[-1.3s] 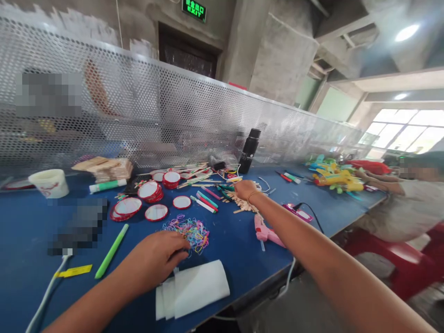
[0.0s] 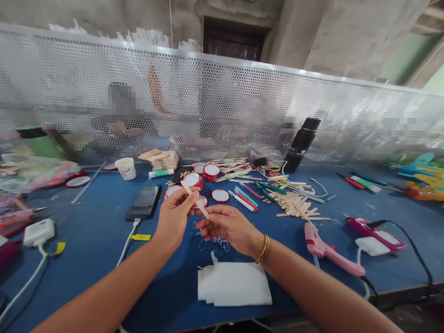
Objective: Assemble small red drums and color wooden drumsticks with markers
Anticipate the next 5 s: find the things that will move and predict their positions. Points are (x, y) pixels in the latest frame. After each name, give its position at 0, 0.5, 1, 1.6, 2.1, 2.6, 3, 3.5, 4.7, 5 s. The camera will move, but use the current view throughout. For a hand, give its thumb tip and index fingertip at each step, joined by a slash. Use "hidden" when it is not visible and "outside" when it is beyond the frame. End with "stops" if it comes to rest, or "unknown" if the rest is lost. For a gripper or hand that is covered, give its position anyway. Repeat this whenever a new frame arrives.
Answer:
flat wooden craft stick: (195, 199) (202, 201) (203, 201) (202, 212) (196, 200) (206, 202) (206, 200) (210, 202) (218, 215) (207, 209)
white marker with green end: (241, 201) (241, 201) (241, 201) (241, 201) (241, 201) (241, 201) (241, 201) (245, 198) (255, 190) (286, 173)
left hand: (202, 193)/(200, 191) (209, 196)/(205, 191) (209, 195)/(201, 188) (204, 191)/(207, 199) (202, 189)/(200, 198) (210, 196)/(198, 221) (210, 197)/(209, 216) (214, 203)/(209, 220) (234, 220)/(223, 230) (223, 213)/(216, 225)
right hand: (206, 215)/(199, 216) (213, 217)/(206, 218) (210, 216)/(214, 224) (206, 233)/(222, 241) (203, 233)/(206, 231) (248, 182)/(247, 191) (249, 199)/(248, 201) (252, 202)/(250, 202) (267, 190)/(253, 197) (286, 178)/(278, 174)

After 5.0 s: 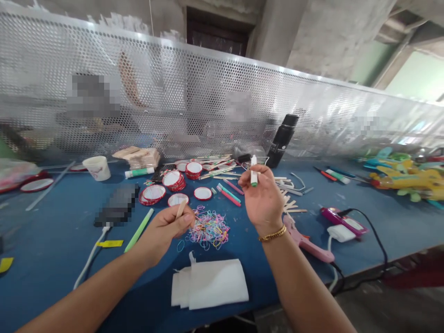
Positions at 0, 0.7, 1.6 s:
white marker with green end: (254, 171) (217, 186) (306, 175)
right hand: (260, 176)/(253, 172) (242, 182)/(241, 184) (299, 165)/(311, 169)

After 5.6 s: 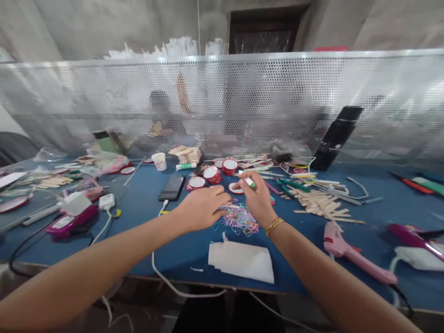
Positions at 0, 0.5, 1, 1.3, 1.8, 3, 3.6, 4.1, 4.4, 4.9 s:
flat wooden craft stick: hidden (226, 188) (220, 181) (217, 183) (222, 182) (225, 189) stops
white marker with green end: (247, 179) (242, 177) (240, 179) (236, 184) (238, 181) (237, 187) stops
left hand: (225, 209)/(229, 201) (229, 186)/(232, 190) (222, 181)/(226, 185) (223, 179)/(224, 182) (229, 179)/(228, 185) (233, 187)/(231, 193) stops
right hand: (241, 179)/(240, 178) (238, 175)/(236, 172) (236, 180)/(235, 172) (231, 182)/(228, 180) (232, 182)/(230, 176) (233, 182)/(233, 185) stops

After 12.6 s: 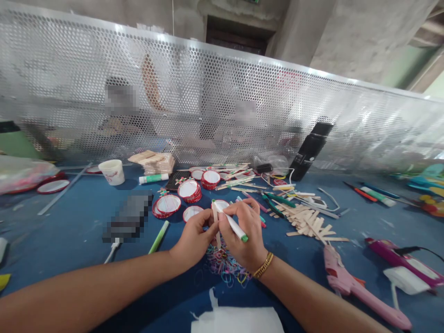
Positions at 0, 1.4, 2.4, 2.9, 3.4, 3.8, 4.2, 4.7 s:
left hand: (228, 221)/(221, 227) (228, 221)/(221, 227) (228, 223)/(221, 228) (226, 223)/(220, 228) (226, 223)/(221, 227) (227, 221)/(220, 226) (227, 221)/(221, 227) (220, 215)/(219, 224)

